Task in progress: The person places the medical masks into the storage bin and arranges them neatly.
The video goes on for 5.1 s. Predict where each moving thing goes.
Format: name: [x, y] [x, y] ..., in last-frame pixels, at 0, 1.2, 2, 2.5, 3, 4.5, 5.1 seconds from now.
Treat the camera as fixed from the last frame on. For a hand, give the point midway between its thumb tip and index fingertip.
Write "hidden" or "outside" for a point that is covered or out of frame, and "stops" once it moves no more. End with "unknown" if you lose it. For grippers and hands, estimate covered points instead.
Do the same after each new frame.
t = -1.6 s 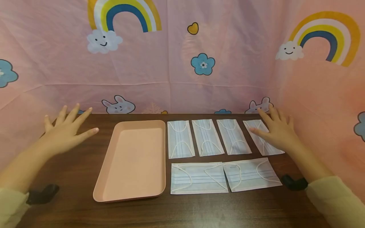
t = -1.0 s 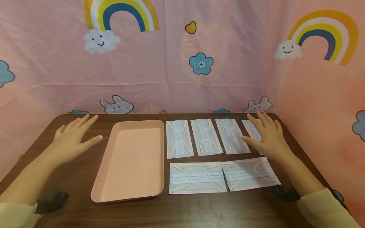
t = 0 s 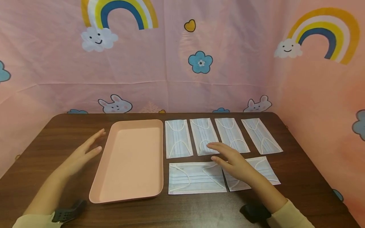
light blue medical mask: [196, 177] [196, 177] [196, 177] [194, 180] [195, 177] [178, 149] [163, 146]
left hand: [97, 139] [103, 144] [103, 146] unknown
right hand: [203, 152] [192, 165] [190, 167] [190, 168] [192, 166] [182, 142] [166, 140]

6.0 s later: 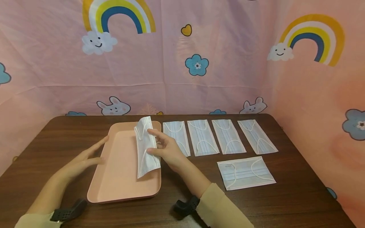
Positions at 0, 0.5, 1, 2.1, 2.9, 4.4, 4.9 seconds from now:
light blue medical mask: [147, 148] [136, 150] [136, 150] [127, 158] stops
right hand: [141, 141] [131, 141] [130, 143] [128, 153] [130, 158] [126, 157] [139, 162]

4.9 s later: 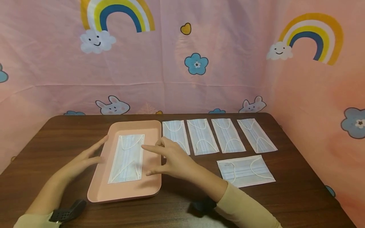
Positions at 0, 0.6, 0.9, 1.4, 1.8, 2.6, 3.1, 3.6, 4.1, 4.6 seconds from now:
right hand: [139, 161] [163, 165] [177, 166] [199, 166] [211, 167] [229, 162] [234, 161] [232, 162] [232, 164] [233, 166]

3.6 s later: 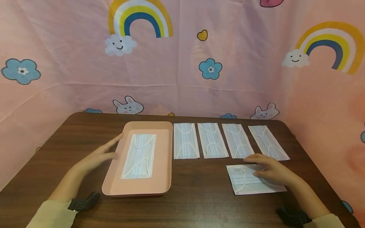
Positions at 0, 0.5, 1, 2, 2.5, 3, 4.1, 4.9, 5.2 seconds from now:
light blue medical mask: [255, 179] [256, 179] [255, 179] [255, 180] [249, 179] [244, 175] [221, 151] [193, 145] [183, 142]
right hand: [242, 167] [241, 169] [242, 171] [243, 170] [240, 168] [240, 165] [224, 149] [195, 143] [185, 139]

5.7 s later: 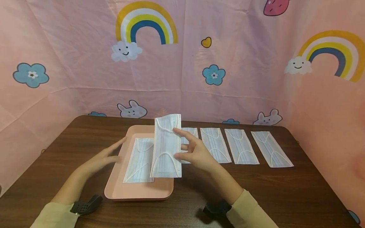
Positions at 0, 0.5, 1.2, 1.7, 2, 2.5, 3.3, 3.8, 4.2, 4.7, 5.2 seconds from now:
light blue medical mask: [167, 146] [152, 150] [142, 155] [141, 159] stops
right hand: [168, 143] [153, 144] [140, 150] [141, 152] [142, 153] [143, 156] [143, 157] [143, 152] [149, 150] [170, 148] [196, 144]

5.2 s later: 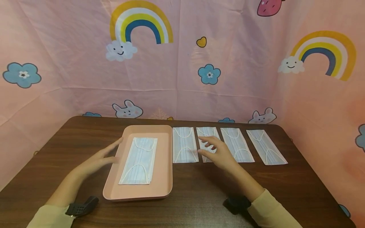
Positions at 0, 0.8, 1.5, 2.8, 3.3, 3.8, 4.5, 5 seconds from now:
light blue medical mask: [266, 147] [266, 147] [266, 147] [266, 147] [266, 147] [267, 147] [266, 145] [266, 139]
right hand: [193, 144] [228, 139] [255, 138] [264, 141] [263, 142] [264, 144] [265, 142] [267, 137]

